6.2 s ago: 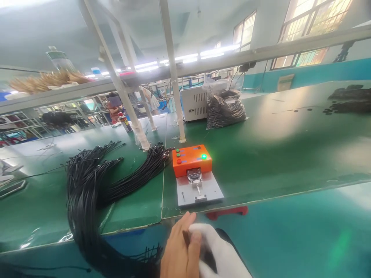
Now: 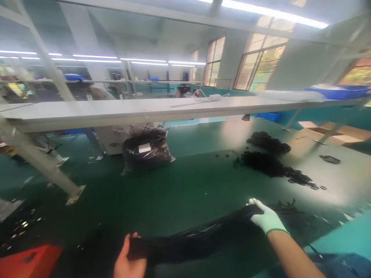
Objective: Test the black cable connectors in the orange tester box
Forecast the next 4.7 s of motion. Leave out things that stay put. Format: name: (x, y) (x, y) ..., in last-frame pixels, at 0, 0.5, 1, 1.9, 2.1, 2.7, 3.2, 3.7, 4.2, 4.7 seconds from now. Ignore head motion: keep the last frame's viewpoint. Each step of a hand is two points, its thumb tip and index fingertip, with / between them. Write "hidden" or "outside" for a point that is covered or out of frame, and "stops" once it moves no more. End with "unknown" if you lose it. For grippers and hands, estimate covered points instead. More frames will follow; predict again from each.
bundle of black cables: (200, 241) (179, 251) (170, 248) (193, 219) (200, 218) (183, 226) (191, 222) (196, 221) (193, 235) (147, 254)
left hand: (135, 233)/(135, 230) (136, 268)/(135, 270) unknown

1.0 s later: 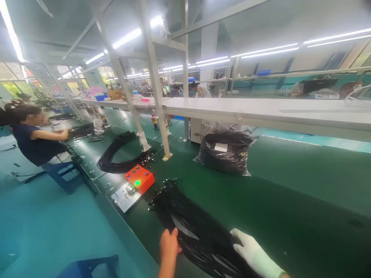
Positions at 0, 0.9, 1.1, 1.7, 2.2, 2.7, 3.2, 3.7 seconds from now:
bundle of black cables: (206, 241) (243, 247) (254, 257) (227, 240) (240, 248) (246, 254) (235, 261) (188, 224)
right hand: (237, 248)/(226, 237) outside outside outside outside outside outside (202, 217)/(202, 210)

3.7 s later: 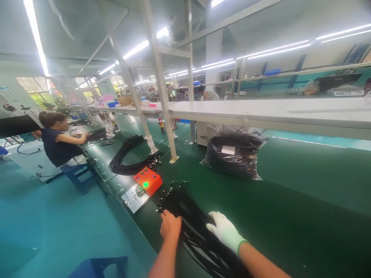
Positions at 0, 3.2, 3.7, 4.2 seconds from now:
bundle of black cables: (197, 232) (215, 223) stops
bundle of black cables: (119, 166) (112, 163) (112, 166) (91, 181)
left hand: (174, 216)/(169, 213) (132, 166)/(134, 162) (113, 171)/(115, 165) (95, 191)/(98, 188)

